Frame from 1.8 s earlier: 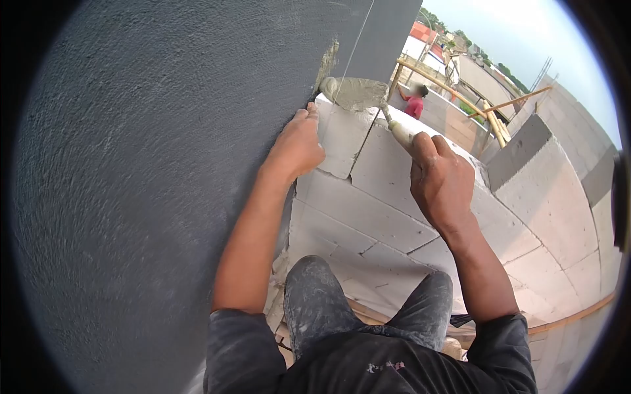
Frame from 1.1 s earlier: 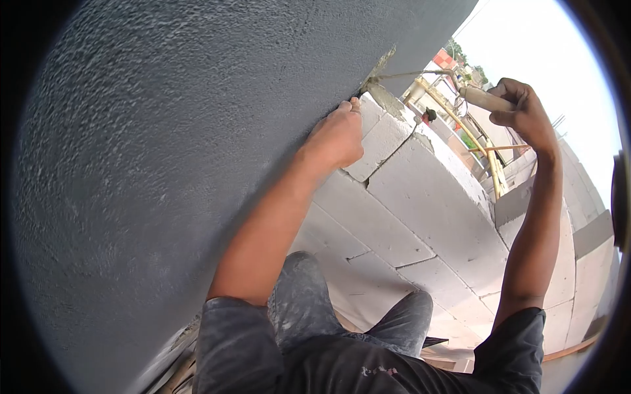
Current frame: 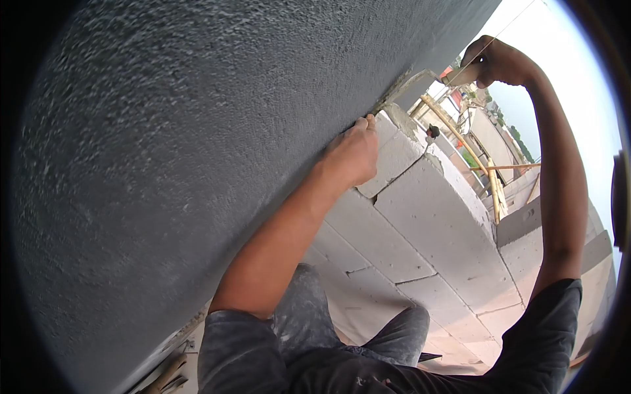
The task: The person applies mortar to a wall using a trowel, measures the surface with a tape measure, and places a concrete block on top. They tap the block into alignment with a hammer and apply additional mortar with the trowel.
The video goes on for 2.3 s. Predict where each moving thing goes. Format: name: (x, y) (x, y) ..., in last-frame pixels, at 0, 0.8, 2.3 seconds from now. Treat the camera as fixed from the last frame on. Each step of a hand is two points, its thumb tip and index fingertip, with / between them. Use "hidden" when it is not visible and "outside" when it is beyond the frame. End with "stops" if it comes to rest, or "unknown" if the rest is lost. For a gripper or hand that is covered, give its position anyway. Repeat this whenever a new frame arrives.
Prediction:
wooden-handled masonry trowel: (430, 81) (418, 82) (529, 148)
right hand: (489, 89)/(472, 69) (467, 76)/(450, 58) (567, 225)/(570, 218)

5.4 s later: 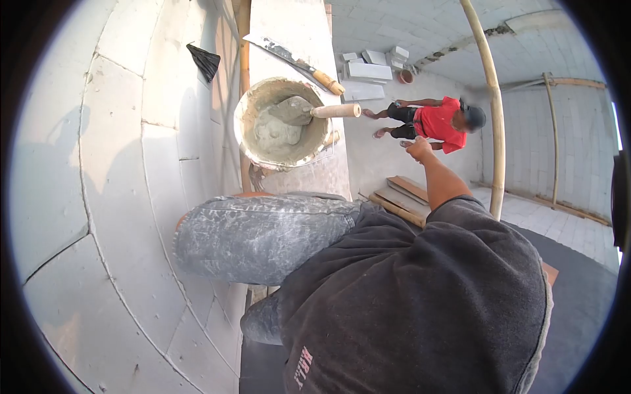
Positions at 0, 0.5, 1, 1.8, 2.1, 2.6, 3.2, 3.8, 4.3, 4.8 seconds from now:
pink and teal tape measure: hidden (403, 74) (366, 116) (171, 366) outside outside outside hidden hidden hidden

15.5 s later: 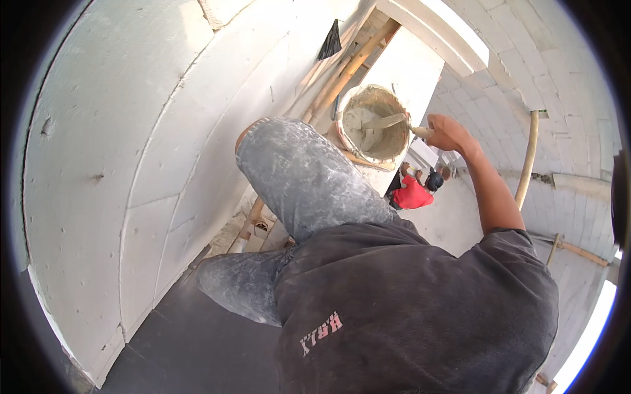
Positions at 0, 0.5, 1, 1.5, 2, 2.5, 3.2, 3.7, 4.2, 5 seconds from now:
wooden-handled masonry trowel: hidden hidden hidden (390, 129) (389, 129) (388, 123) (405, 111) (414, 134) (386, 156) (407, 138)
mortar bucket: (374, 125) (374, 125) (374, 125) (374, 125) (374, 125) (374, 125) (382, 124) (401, 131) (401, 134) (379, 119)

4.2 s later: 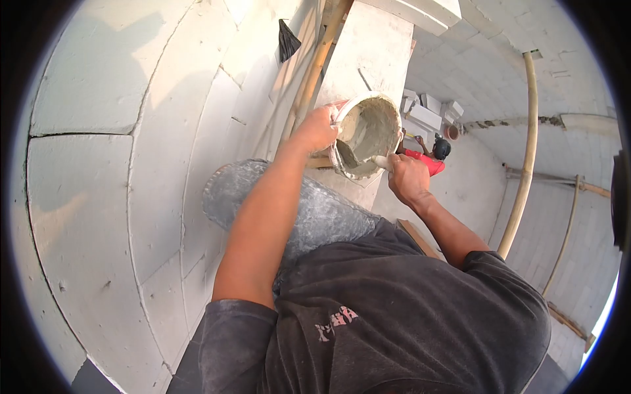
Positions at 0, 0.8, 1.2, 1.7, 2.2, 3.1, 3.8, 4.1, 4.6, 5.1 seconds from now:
wooden-handled masonry trowel: (359, 160) (378, 134) (389, 118) (379, 82) (288, 209) outside hidden hidden hidden outside
mortar bucket: (366, 136) (340, 124) (341, 127) (338, 132) (338, 132) (338, 132) hidden hidden hidden hidden
left hand: (339, 128)/(334, 121) (308, 128)/(304, 126) (309, 137)/(308, 135) (218, 215)/(184, 182) unknown
right hand: (394, 169)/(394, 164) (384, 182)/(388, 178) (390, 170)/(394, 168) (385, 158)/(387, 151) unknown

